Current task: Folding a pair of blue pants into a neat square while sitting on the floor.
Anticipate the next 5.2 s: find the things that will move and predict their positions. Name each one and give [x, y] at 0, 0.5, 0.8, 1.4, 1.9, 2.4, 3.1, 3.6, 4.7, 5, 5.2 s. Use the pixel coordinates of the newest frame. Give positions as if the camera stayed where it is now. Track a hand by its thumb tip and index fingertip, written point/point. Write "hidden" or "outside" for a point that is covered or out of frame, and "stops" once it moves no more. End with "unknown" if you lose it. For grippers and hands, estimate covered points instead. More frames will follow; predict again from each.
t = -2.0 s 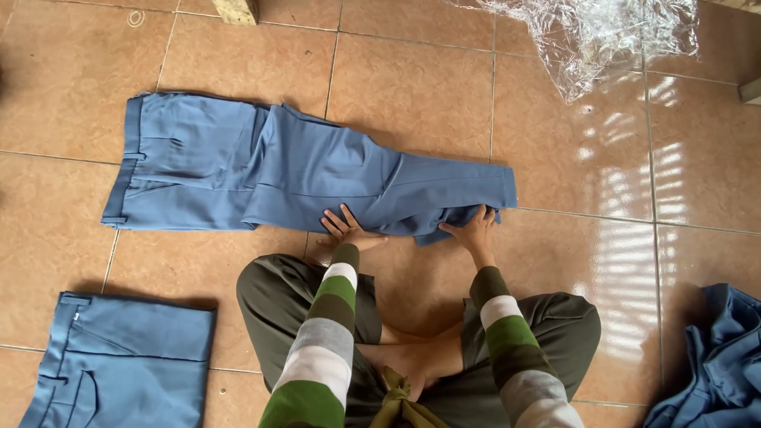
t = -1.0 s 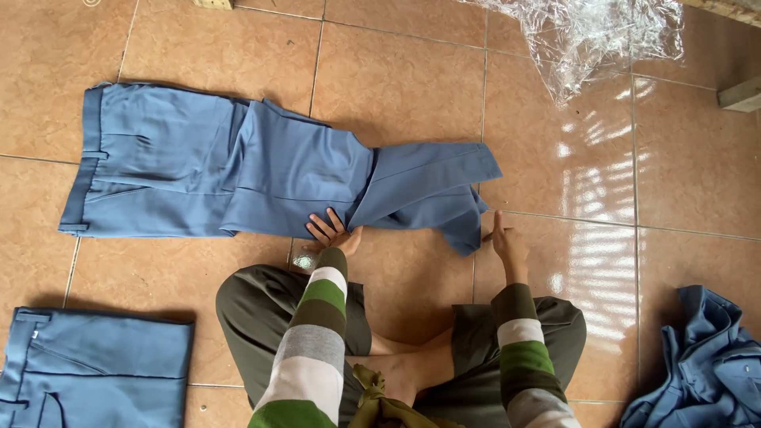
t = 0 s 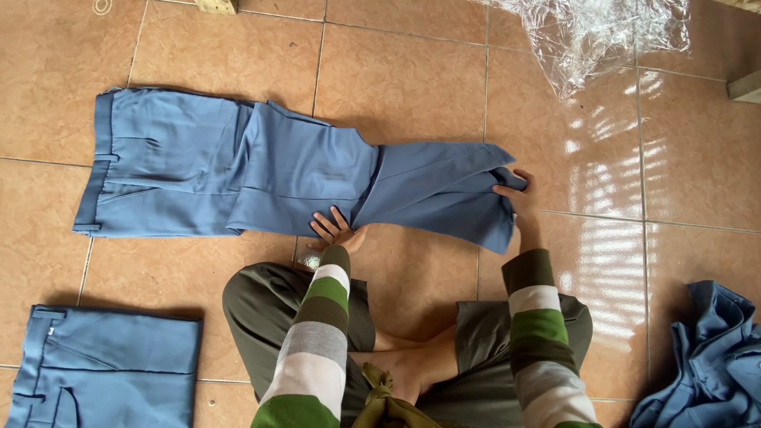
left hand: [366, 225]/[328, 205] [369, 226]/[329, 205] [360, 229]/[327, 205] [355, 221]/[348, 208] [365, 232]/[337, 196] [364, 231]/[336, 193] [365, 237]/[343, 195] [352, 213]/[323, 191] [342, 208]/[309, 183] [319, 189]/[288, 175] [268, 182]/[234, 172]
right hand: [491, 186]/[515, 169] [474, 179]/[495, 183] [475, 178]/[487, 181] [472, 256]/[504, 239] [498, 217]/[502, 227] [518, 219]/[521, 214] [513, 229]/[525, 227] [500, 230]/[520, 226] [450, 202]/[470, 184] [393, 219]/[406, 192] [425, 216]/[440, 189]

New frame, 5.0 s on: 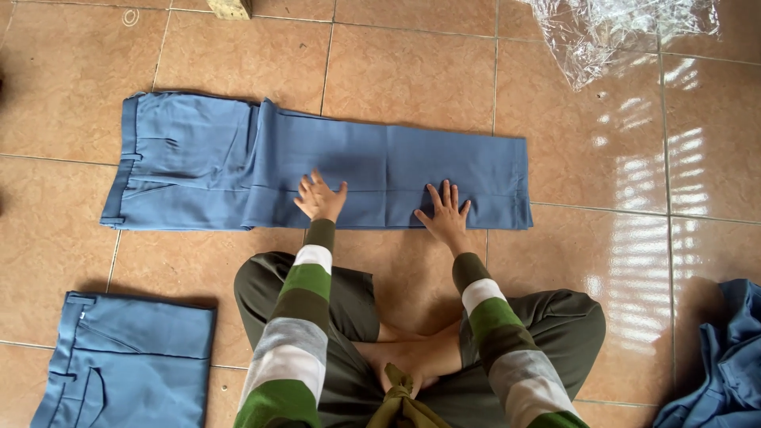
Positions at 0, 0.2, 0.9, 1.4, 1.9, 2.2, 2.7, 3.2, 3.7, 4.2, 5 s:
blue pants: [309, 170] [319, 169] [302, 167] [307, 169] [308, 169] [308, 171] [290, 166] [292, 170] [356, 179] [365, 184] [328, 177]
left hand: [344, 183]/[314, 171] [295, 178]/[264, 168] [278, 187]/[236, 175] [374, 188]/[356, 166] [375, 189]/[355, 166] [375, 189]/[356, 166] [373, 188]/[354, 165] [379, 193]/[358, 170] [344, 196]/[322, 175] [359, 206]/[333, 185] [357, 193]/[337, 183]
right hand: [416, 212]/[429, 185] [448, 208]/[464, 181] [429, 211]/[447, 183] [403, 200]/[407, 177] [526, 191]/[549, 180] [525, 196]/[536, 204] [459, 187]/[475, 171] [464, 193]/[476, 177] [529, 205]/[541, 191] [527, 202]/[541, 192] [369, 184]/[378, 174]

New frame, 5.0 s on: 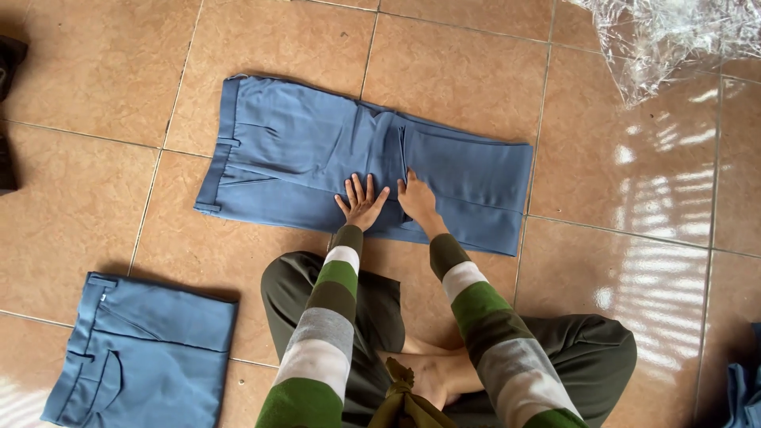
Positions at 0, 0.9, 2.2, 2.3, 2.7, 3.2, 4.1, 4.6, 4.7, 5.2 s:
blue pants: [360, 170] [359, 167] [358, 157] [358, 157] [358, 161] [371, 168] [407, 191] [420, 190] [432, 192] [456, 196]
left hand: [388, 188]/[368, 176] [378, 195]/[372, 165] [416, 198]/[408, 170] [416, 197]/[408, 170] [416, 197]/[408, 169] [406, 192]/[402, 165] [445, 222]/[423, 199] [417, 211]/[398, 188] [404, 208]/[385, 184] [393, 210]/[367, 188]
right hand: [401, 180]/[410, 170] [423, 198]/[436, 174] [465, 166]/[473, 144] [490, 165]/[506, 146] [501, 180]/[522, 169] [519, 201]/[522, 214] [508, 217]/[523, 198] [501, 220]/[517, 198] [513, 222]/[528, 200] [545, 223]/[559, 202]

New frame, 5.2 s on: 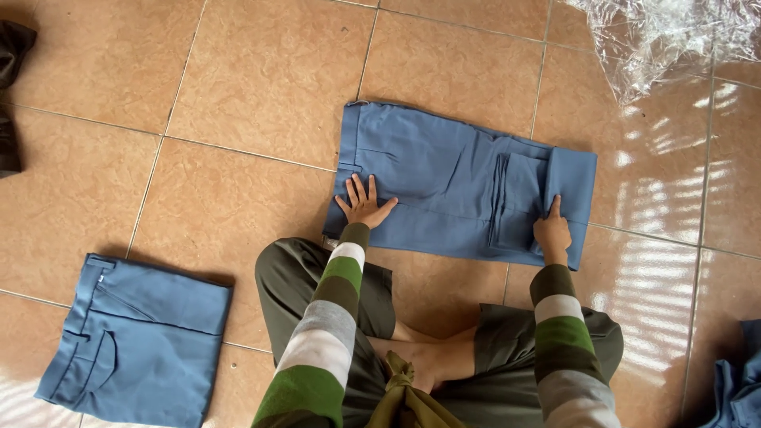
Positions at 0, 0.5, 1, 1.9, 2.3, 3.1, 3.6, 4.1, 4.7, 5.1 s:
blue pants: [458, 188] [432, 178] [408, 174] [415, 173] [436, 183] [443, 176] [445, 171] [445, 166] [447, 171] [457, 178]
left hand: [395, 199]/[370, 177] [383, 181]/[366, 171] [340, 165]/[342, 168] [355, 178]/[338, 153] [390, 180]/[377, 150] [426, 188]/[420, 152] [391, 180]/[373, 158] [429, 178]/[430, 155] [405, 179]/[385, 157] [416, 190]/[397, 169]
right hand: [545, 217]/[560, 196] [449, 177]/[460, 161] [346, 183]/[352, 162] [401, 194]/[413, 173] [419, 196]/[449, 178] [431, 205]/[444, 182] [461, 200]/[478, 182] [433, 178]/[437, 157] [489, 201]/[516, 198] [501, 201]/[514, 193]

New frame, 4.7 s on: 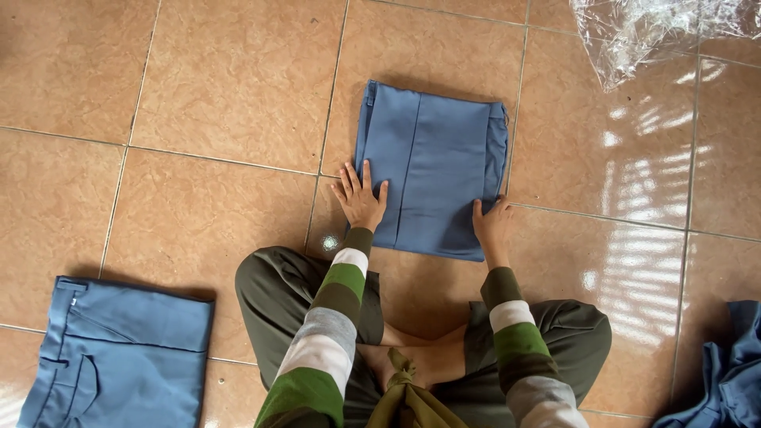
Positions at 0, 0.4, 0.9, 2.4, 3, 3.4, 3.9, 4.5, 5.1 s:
blue pants: [430, 170] [440, 177] [541, 142] [438, 178] [441, 174] [439, 175] [447, 177] [437, 180] [312, 153]
left hand: [387, 181]/[366, 159] [399, 191]/[379, 170] [398, 178]/[390, 152] [377, 174]/[349, 154] [406, 184]/[387, 157] [383, 173]/[361, 168] [403, 159]/[386, 161] [379, 152]/[373, 152] [222, 159]/[223, 157]
right hand: [474, 199]/[501, 194] [486, 200]/[499, 190] [519, 165]/[530, 137] [490, 194]/[514, 179] [460, 184]/[476, 161] [484, 184]/[505, 185] [485, 184]/[505, 190] [492, 171]/[500, 166] [370, 121]/[388, 109]

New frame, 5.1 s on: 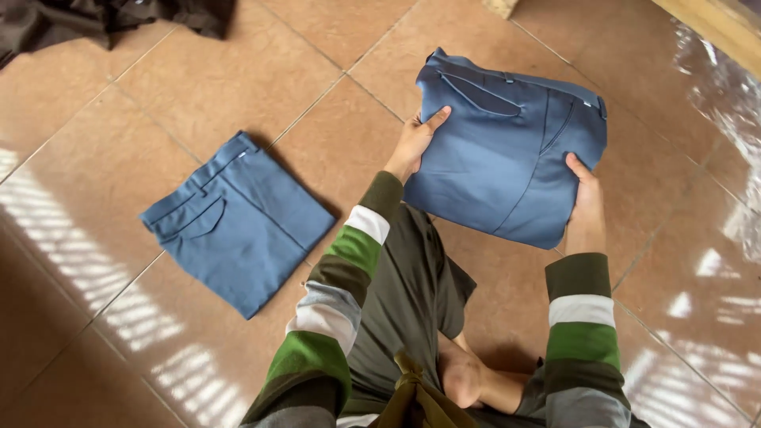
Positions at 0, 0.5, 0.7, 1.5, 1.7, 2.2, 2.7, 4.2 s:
blue pants: [503, 149] [282, 138] [230, 185] [236, 217] [236, 216] [226, 213] [232, 212] [239, 216]
left hand: [449, 111]/[445, 111] [202, 143]/[204, 145] [168, 211]/[167, 213] [193, 249]/[198, 253] [200, 252]/[205, 258] [214, 247]/[177, 250] [228, 241]/[186, 247] [305, 165]/[269, 150]
right hand: [563, 153]/[573, 155] [337, 108]/[357, 102] [275, 145]/[287, 146] [305, 202]/[309, 183] [302, 195]/[307, 177] [265, 237]/[259, 209] [290, 216]/[293, 192] [325, 162]/[333, 132]

